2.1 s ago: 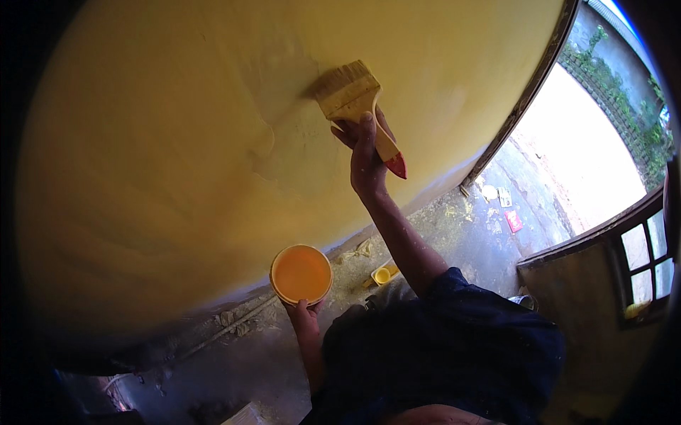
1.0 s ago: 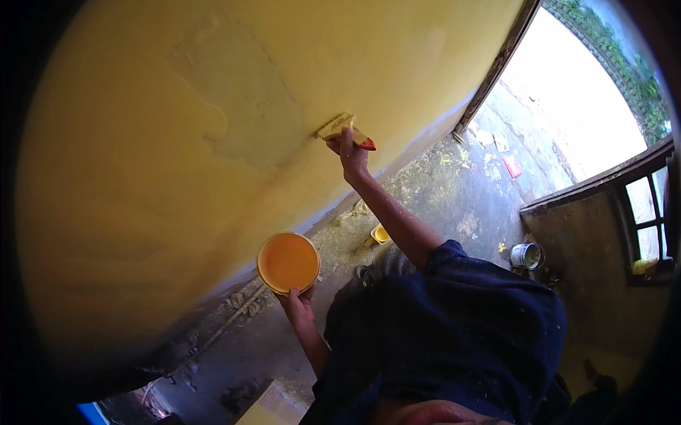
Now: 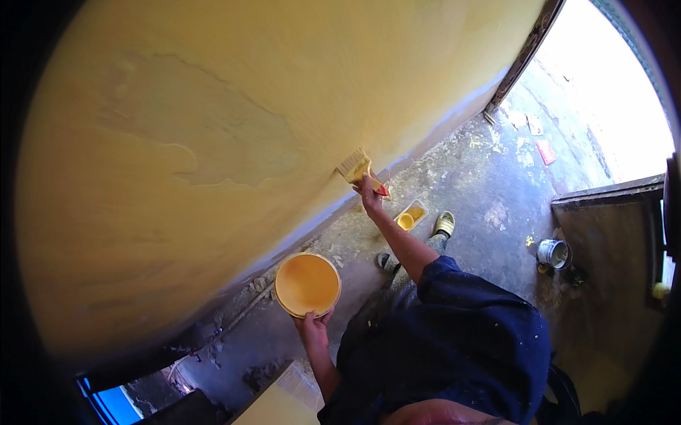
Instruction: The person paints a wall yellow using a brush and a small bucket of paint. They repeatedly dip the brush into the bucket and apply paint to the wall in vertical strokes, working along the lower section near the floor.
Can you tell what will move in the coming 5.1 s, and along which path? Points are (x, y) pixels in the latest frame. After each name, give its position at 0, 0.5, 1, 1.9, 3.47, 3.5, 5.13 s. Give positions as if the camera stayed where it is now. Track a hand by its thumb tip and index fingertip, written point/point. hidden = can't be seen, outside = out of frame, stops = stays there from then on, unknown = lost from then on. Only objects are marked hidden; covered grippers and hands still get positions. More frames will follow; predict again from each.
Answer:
wide paintbrush with red-tipped handle: (361, 173) (351, 174) (351, 167) (374, 153) (400, 128) (403, 127) (423, 113)
small orange paint bucket: (308, 285) (311, 293) (311, 290) (322, 264) (380, 243) (380, 242) (397, 241)
left hand: (313, 311)/(296, 298) (317, 319)/(304, 306) (318, 314)/(306, 301) (326, 291)/(315, 275) (391, 270)/(373, 257) (391, 269)/(374, 255) (412, 270)/(397, 254)
right hand: (363, 172)/(364, 163) (359, 181)/(360, 171) (365, 177)/(364, 163) (385, 156)/(384, 146) (413, 132)/(412, 122) (415, 132)/(414, 122) (432, 105)/(423, 105)

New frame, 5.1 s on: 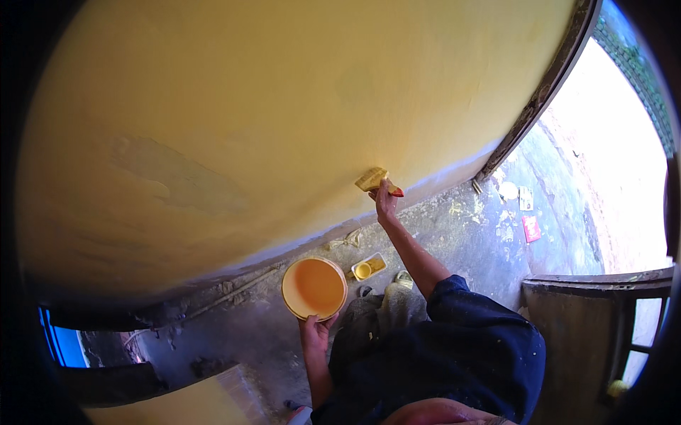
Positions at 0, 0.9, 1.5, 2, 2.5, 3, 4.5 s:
wide paintbrush with red-tipped handle: (376, 182) (345, 188) (386, 223) (415, 213) (438, 196) (414, 168) (430, 142)
small orange paint bucket: (314, 289) (307, 264) (369, 223) (407, 217) (405, 228) (353, 267) (340, 291)
left hand: (318, 316)/(313, 299) (303, 288)/(291, 269) (370, 254)/(353, 228) (412, 250)/(394, 228) (409, 252)/(393, 235) (358, 291)/(340, 277) (344, 314)/(335, 302)
right hand: (383, 176)/(381, 173) (353, 188)/(351, 184) (380, 227)/(386, 205) (407, 217)/(410, 202) (455, 191)/(438, 183) (422, 171)/(426, 165) (444, 151)/(445, 140)

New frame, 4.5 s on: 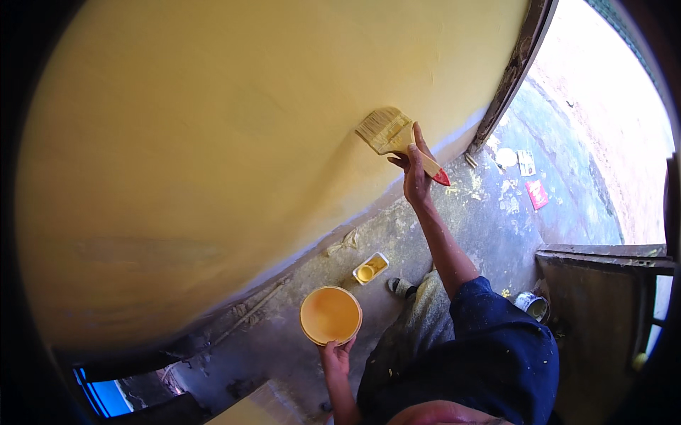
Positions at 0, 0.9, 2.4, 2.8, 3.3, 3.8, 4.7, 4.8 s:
wide paintbrush with red-tipped handle: (395, 139) (365, 196) (401, 171) (412, 137) (423, 121) (406, 153) (408, 145) (405, 164)
small orange paint bucket: (331, 316) (328, 315) (347, 308) (360, 308) (360, 303) (360, 307) (371, 300) (372, 300)
left hand: (337, 340)/(329, 327) (334, 339)/(328, 326) (355, 334)/(345, 320) (368, 334)/(358, 322) (368, 328)/(362, 317) (368, 332)/(360, 320) (379, 325)/(369, 313) (381, 324)/(370, 312)
right hand: (412, 148)/(413, 131) (372, 197)/(378, 189) (407, 165)/(408, 162) (427, 143)/(428, 132) (442, 131)/(437, 117) (420, 154)/(417, 148) (420, 149)/(422, 137) (412, 164)/(414, 156)

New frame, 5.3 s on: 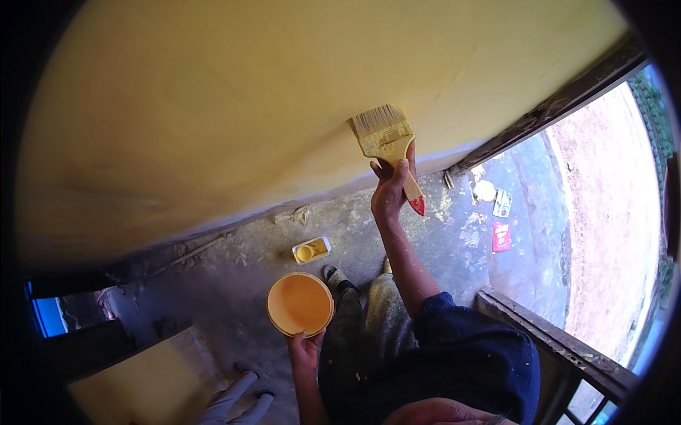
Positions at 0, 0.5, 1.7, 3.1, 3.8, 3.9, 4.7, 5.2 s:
wide paintbrush with red-tipped handle: (388, 145) (370, 163) (403, 188) (442, 237) (453, 143) (423, 142) (396, 161) (390, 154)
small orange paint bucket: (300, 305) (310, 316) (347, 248) (401, 230) (395, 239) (387, 249) (343, 282) (342, 283)
left hand: (306, 332)/(300, 316) (318, 342)/(314, 327) (351, 279)/(329, 258) (412, 265)/(379, 241) (400, 269)/(371, 250) (391, 278)/(366, 260) (344, 306)/(332, 290) (344, 309)/(330, 292)
right hand: (404, 165)/(408, 148) (384, 167)/(387, 157) (420, 195)/(417, 177) (436, 240)/(441, 215) (470, 160)/(466, 140) (436, 158)/(434, 143) (403, 160)/(399, 155) (395, 165)/(390, 158)

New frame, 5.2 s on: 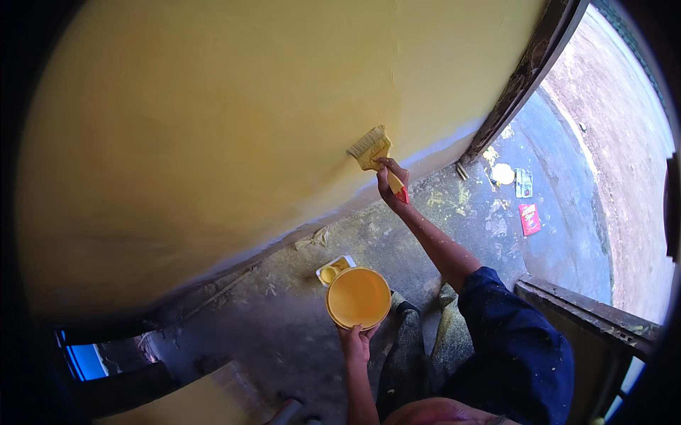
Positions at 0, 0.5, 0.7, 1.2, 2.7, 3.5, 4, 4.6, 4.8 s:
wide paintbrush with red-tipped handle: (376, 155) (410, 126) (414, 154) (423, 161) (431, 112) (410, 166) (413, 136) (393, 137) (403, 237)
small orange paint bucket: (358, 299) (367, 299) (375, 297) (387, 291) (391, 289) (392, 296) (378, 285) (339, 252) (346, 254)
left hand: (362, 325)/(347, 310) (373, 327)/(355, 313) (383, 324)/(363, 309) (396, 319)/(375, 305) (401, 316)/(380, 304) (406, 323)/(383, 312) (392, 314)/(380, 296) (354, 293)/(323, 265) (362, 289)/(320, 261)
right hand: (383, 165)/(377, 160) (420, 143)/(414, 140) (413, 147)/(407, 148) (420, 150)/(414, 148) (444, 132)/(436, 125) (408, 158)/(404, 159) (414, 124)/(407, 126) (406, 136)/(397, 114) (417, 238)/(406, 196)

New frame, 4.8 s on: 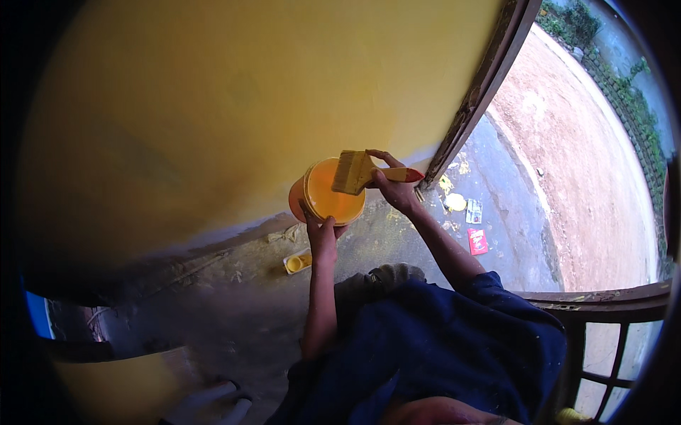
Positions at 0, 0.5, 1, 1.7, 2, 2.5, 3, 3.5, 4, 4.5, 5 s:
wide paintbrush with red-tipped handle: (365, 173) (359, 191) (382, 198) (402, 142) (402, 147) (397, 160) (406, 158) (415, 144) (417, 129) (407, 134) (398, 144)
small orange paint bucket: (328, 193) (349, 200) (363, 203) (371, 213) (360, 235) (355, 238) (357, 240) (361, 237) (355, 246) (347, 249) (332, 251)
left hand: (335, 217)/(309, 199) (353, 232)/(330, 205) (375, 231)/(350, 216) (374, 232)/(355, 224) (364, 254)/(346, 246) (361, 256)/(345, 251) (362, 257)/(349, 251) (366, 256)/(350, 249) (358, 265)/(345, 256) (350, 268)/(338, 260) (332, 270)/(319, 259)
right hand: (372, 171)/(369, 153) (351, 200)/(355, 193) (381, 197)/(374, 187) (411, 146)/(407, 141) (408, 149)/(403, 146) (398, 157)/(394, 157) (410, 154)/(406, 153) (419, 149)/(416, 144) (424, 141)/(420, 133) (414, 145)/(411, 137) (406, 148)/(401, 141)

